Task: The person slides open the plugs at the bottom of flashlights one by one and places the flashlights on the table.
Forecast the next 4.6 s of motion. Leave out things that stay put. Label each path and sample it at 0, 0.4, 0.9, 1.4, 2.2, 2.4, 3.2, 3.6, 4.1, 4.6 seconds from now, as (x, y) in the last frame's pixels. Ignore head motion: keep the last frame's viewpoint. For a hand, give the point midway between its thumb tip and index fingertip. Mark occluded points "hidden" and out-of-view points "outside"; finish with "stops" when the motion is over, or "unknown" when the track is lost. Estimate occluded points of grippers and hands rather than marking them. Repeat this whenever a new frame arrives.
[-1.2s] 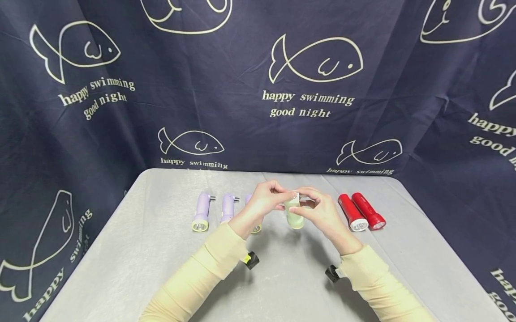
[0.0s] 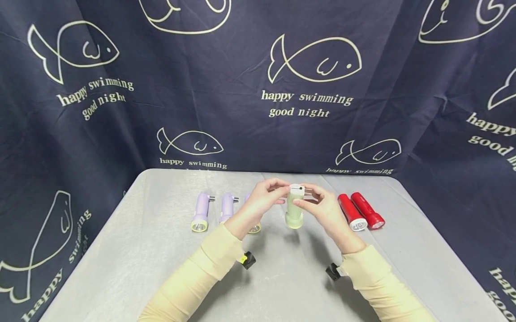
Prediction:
light green flashlight: (295, 207) (296, 206) (296, 205) (295, 206) (293, 198) (292, 195) (293, 191) stops
left hand: (296, 188) (299, 192) (301, 193) (301, 193) (296, 185) (295, 181) (295, 176) (296, 176) (297, 187) (296, 197)

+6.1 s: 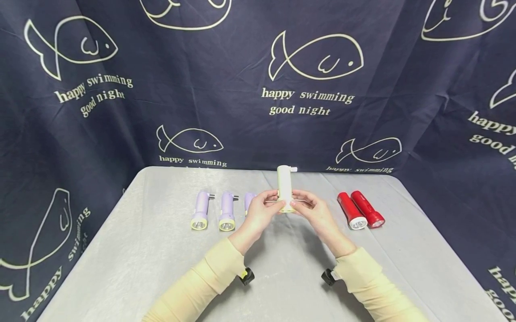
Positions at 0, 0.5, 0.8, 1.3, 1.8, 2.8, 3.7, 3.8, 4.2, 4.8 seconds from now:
light green flashlight: (285, 189) (283, 193) (282, 196) (280, 202) (278, 204) (275, 207) stops
left hand: (287, 197) (285, 201) (285, 203) (283, 207) (282, 210) (281, 213) (282, 216) (282, 217) (282, 219) (284, 221)
right hand: (296, 199) (293, 202) (293, 204) (291, 209) (289, 211) (287, 213) stops

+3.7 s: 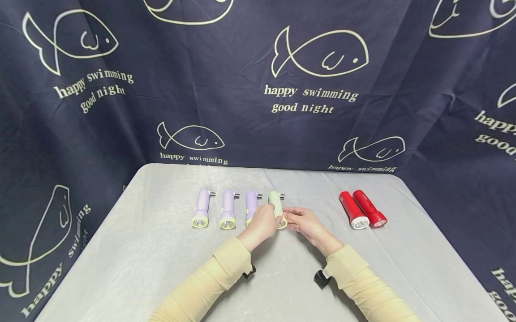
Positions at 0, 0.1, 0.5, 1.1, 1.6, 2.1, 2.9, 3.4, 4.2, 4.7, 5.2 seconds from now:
left hand: (283, 215) (283, 216) (283, 218) (285, 220) (285, 218) (293, 206) (312, 195) (318, 196) (325, 205) (328, 209) (329, 211)
right hand: (287, 214) (288, 214) (288, 215) (289, 215) (293, 213) (303, 207) (328, 196) (339, 193) (348, 195) (352, 199) (355, 204)

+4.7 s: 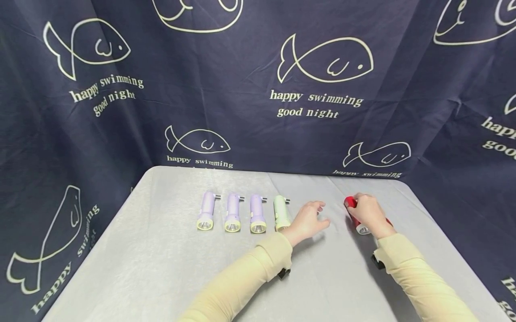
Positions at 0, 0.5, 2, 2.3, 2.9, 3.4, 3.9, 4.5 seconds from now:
red flashlight with white rim: (356, 214) (356, 214) (343, 207) (338, 204) (331, 202) (329, 201) stops
right hand: (357, 204) (360, 209) (348, 199) (344, 195) (337, 193) (335, 192) stops

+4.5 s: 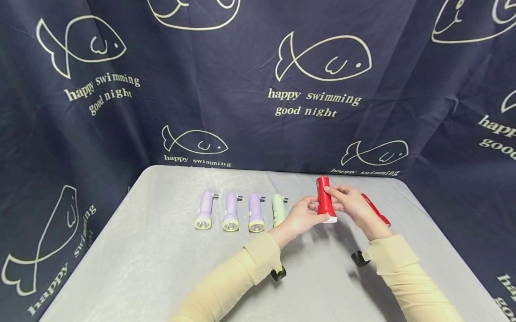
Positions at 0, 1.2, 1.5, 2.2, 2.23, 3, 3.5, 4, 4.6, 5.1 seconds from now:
red flashlight with white rim: (325, 199) (322, 200) (320, 199) (316, 199) (316, 199) (315, 199) (314, 200) (312, 206) stops
left hand: (329, 208) (325, 205) (323, 199) (323, 197) (323, 197) (321, 197) (320, 198) (317, 204) (317, 204) (314, 197)
right hand: (331, 189) (329, 189) (328, 187) (324, 189) (324, 189) (324, 189) (325, 188) (321, 192) stops

